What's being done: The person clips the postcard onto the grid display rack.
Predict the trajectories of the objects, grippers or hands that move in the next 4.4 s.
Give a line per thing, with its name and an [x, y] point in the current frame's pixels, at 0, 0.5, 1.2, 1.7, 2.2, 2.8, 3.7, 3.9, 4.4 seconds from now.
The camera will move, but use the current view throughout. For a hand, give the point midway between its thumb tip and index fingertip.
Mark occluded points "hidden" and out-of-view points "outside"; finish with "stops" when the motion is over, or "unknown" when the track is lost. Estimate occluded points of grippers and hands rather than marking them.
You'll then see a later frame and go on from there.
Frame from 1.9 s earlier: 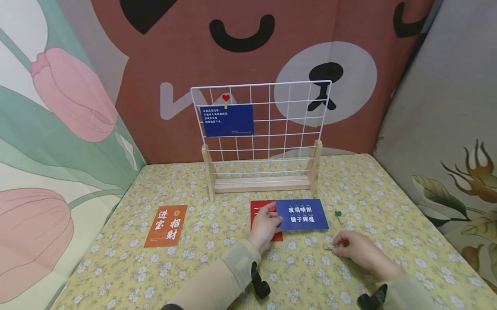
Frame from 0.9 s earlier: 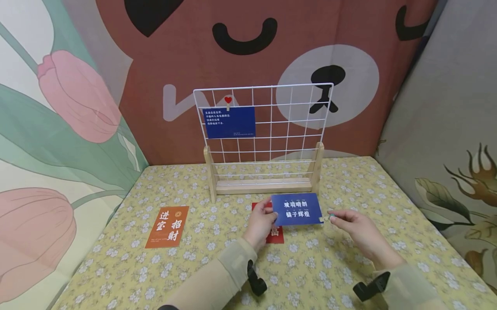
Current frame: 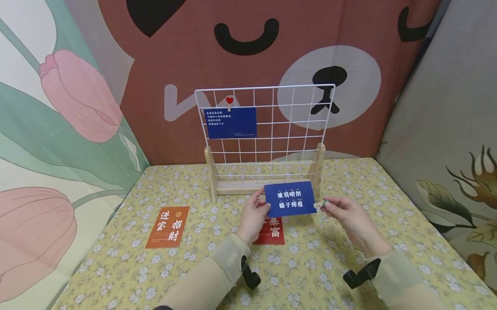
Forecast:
blue postcard with large white characters: [290, 199] [288, 195] [285, 190] [284, 175] [285, 153] [290, 133] [292, 124] stops
teal heart clothespin: [320, 204] [319, 198] [317, 188] [316, 170] [316, 145] [314, 125] [307, 102] [305, 101] [302, 100]
left hand: [269, 195] [266, 192] [263, 186] [262, 171] [263, 149] [266, 129] [270, 119] stops
right hand: [326, 201] [324, 194] [324, 185] [323, 168] [322, 142] [321, 121] [312, 98] [309, 96] [303, 96]

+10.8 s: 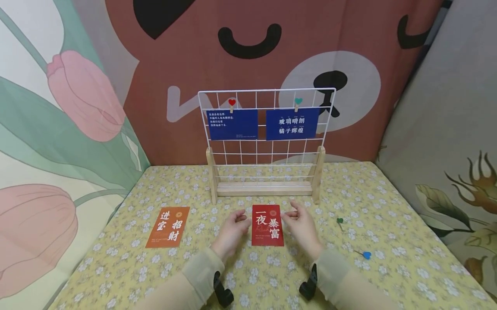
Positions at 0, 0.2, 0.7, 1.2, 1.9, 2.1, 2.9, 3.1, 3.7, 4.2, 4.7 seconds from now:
left hand: [250, 215] [250, 218] [253, 223] stops
right hand: [288, 208] [288, 215] [286, 222] [285, 223] [285, 224] [285, 224] [287, 220] [293, 217] [320, 215] [340, 213] [344, 215]

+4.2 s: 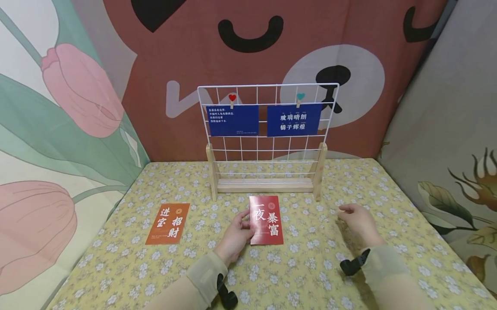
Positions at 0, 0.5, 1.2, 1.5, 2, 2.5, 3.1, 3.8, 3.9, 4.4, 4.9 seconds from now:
red postcard: [266, 220] [266, 220] [265, 220] [266, 220] [266, 220] [266, 220] [266, 220] [262, 216] [260, 215] [249, 199] [242, 187]
dark green heart clothespin: hidden [342, 220] [341, 220] [342, 221] [345, 215] [336, 209] [317, 204] [296, 196] [293, 195] [280, 185] [265, 175]
left hand: [254, 220] [254, 221] [254, 221] [254, 220] [254, 220] [253, 220] [254, 220] [250, 216] [248, 214] [237, 200] [229, 188]
right hand: [341, 211] [346, 213] [343, 217] [344, 216] [348, 213] [337, 209] [319, 200] [298, 192] [295, 191] [281, 184] [266, 174]

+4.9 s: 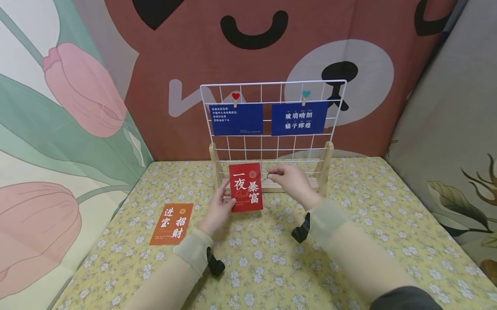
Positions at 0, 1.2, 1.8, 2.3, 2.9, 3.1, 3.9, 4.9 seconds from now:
red postcard: [246, 187] [240, 172] [241, 170] stops
dark green heart clothespin: [269, 176] [251, 152] [249, 147] [248, 146] [247, 147] [245, 147] stops
left hand: [233, 188] [230, 175] stops
right hand: [270, 174] [255, 149] [251, 146] [249, 145] [248, 147] stops

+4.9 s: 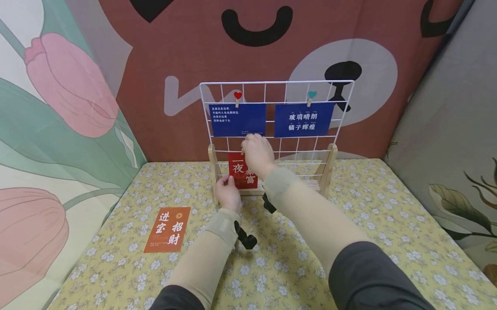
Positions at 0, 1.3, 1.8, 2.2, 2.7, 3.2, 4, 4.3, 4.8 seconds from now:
orange postcard: [168, 229] [168, 229] [168, 229] [168, 229] [168, 229] [168, 229] [175, 230] [186, 234] [210, 233]
left hand: [232, 175] [231, 176] [237, 181] [240, 186] [224, 197] [184, 208] [165, 227] [177, 228] [197, 227]
right hand: [247, 151] [250, 163] [260, 174] [263, 182] [258, 196] [250, 200] [215, 220] [218, 222] [231, 223]

